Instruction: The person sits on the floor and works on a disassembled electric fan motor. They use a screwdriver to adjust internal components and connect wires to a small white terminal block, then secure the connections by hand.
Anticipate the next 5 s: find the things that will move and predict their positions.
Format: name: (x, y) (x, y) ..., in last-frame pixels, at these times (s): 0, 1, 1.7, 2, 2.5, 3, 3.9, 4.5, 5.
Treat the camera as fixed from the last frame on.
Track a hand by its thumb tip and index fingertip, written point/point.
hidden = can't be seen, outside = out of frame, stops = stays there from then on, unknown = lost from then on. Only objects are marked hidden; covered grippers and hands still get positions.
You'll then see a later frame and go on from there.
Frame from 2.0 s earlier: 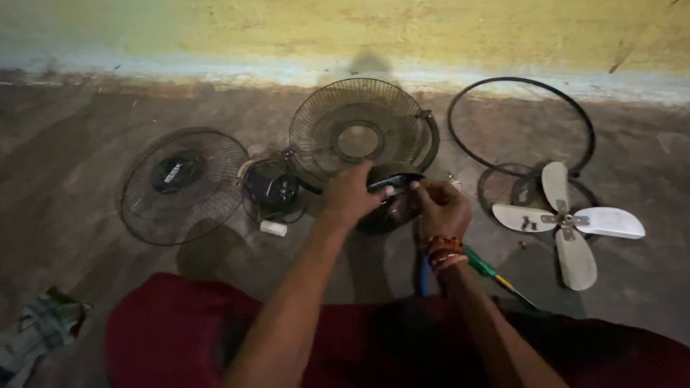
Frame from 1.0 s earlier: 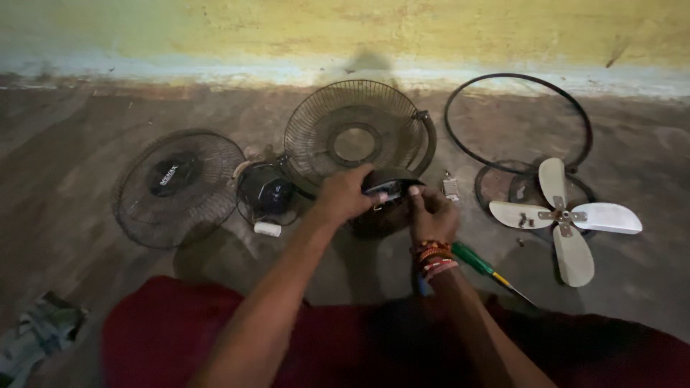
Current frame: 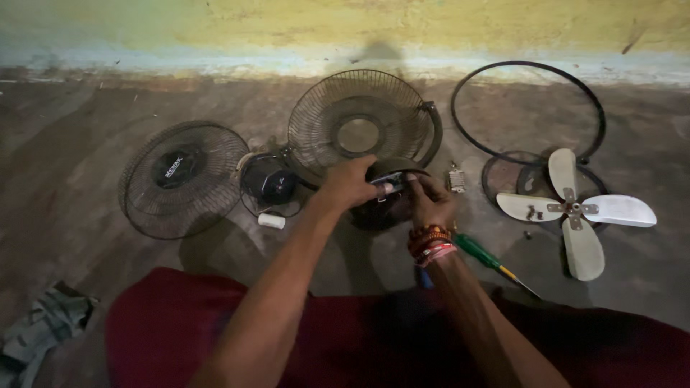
small yellow screwdriver: hidden hidden hidden hidden hidden hidden (455, 196) (424, 204) (421, 203)
right hand: (414, 177)/(412, 175) (411, 178)/(415, 176) (414, 181)/(419, 175) (415, 181)/(416, 176) (412, 180)/(414, 176) (415, 179)/(415, 173) (454, 204)/(468, 202) (430, 222)/(440, 214) (424, 217)/(435, 213)

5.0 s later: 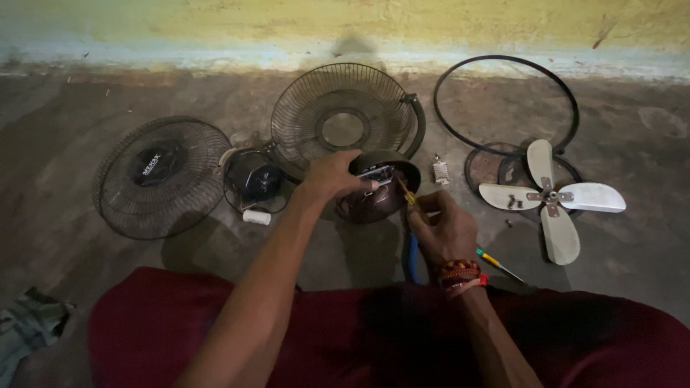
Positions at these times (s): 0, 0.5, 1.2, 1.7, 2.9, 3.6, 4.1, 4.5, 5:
small yellow screwdriver: (409, 196) (408, 192) (412, 191) (407, 192) (404, 182) (406, 180) (424, 165) (436, 156) (447, 147)
right hand: (412, 210)/(423, 205) (413, 207)/(420, 203) (416, 196)/(423, 189) (408, 198)/(414, 196) (409, 184)/(413, 198) (405, 175)/(414, 182) (439, 192)/(448, 195) (456, 162)/(466, 156) (442, 160)/(451, 157)

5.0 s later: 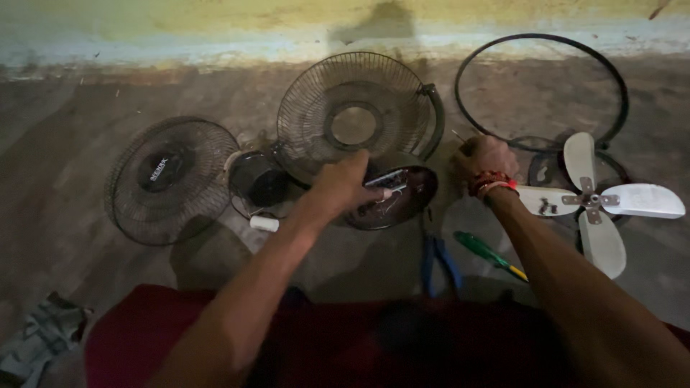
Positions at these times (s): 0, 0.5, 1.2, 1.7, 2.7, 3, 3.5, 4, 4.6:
black round fan switch housing: (394, 192) (393, 190) (382, 203) (385, 196) stops
small yellow screwdriver: (461, 141) (461, 163) (398, 220) (380, 225) (377, 221) (374, 219) hidden hidden hidden
left hand: (386, 198)/(365, 169) (385, 194)/(361, 158) (362, 231)/(366, 222) (356, 208)/(361, 211) (361, 202)/(364, 205) (358, 204)/(365, 207) (349, 198)/(359, 196) (351, 201)/(361, 205) (349, 202)/(355, 198)
right hand: (455, 157)/(467, 153) (453, 167)/(451, 173) (374, 222)/(377, 223) (383, 233)/(384, 226) (381, 233)/(383, 219) (381, 234)/(377, 216) (376, 231)/(372, 212) stops

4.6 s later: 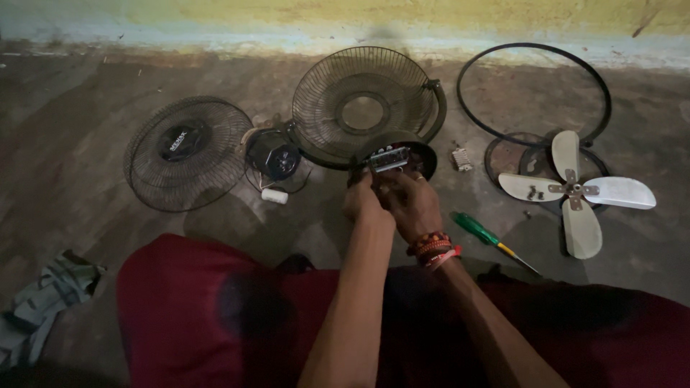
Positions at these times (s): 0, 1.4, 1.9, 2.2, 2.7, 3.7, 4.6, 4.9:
left hand: (365, 168)/(369, 167) (367, 171)/(370, 173) (370, 167)/(369, 169) (366, 164)/(367, 167) (366, 164)/(363, 166) (383, 185)/(381, 188) (361, 163)/(350, 150) (365, 166)/(353, 147)
right hand: (385, 191)/(383, 174) (399, 191)/(398, 172) (399, 192)/(398, 174) (403, 195)/(401, 177) (402, 194)/(401, 173) (394, 184)/(393, 186) (391, 189)/(393, 190) (386, 193)/(389, 191)

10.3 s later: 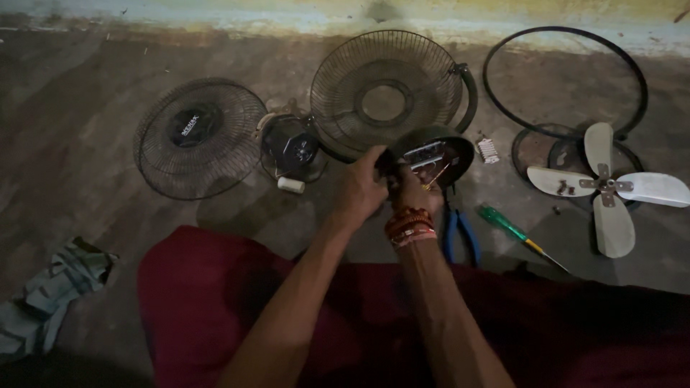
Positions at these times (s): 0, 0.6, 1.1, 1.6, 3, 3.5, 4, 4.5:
small yellow screwdriver: (433, 181) (435, 178) (433, 180) hidden (411, 180) (409, 174) hidden hidden
right hand: (404, 166)/(410, 165) (405, 164)/(406, 168) (403, 168)/(394, 172) (401, 164)/(402, 168) (412, 180)/(408, 184) (411, 176)/(416, 173) (398, 182)/(411, 181) (400, 189)/(412, 189)

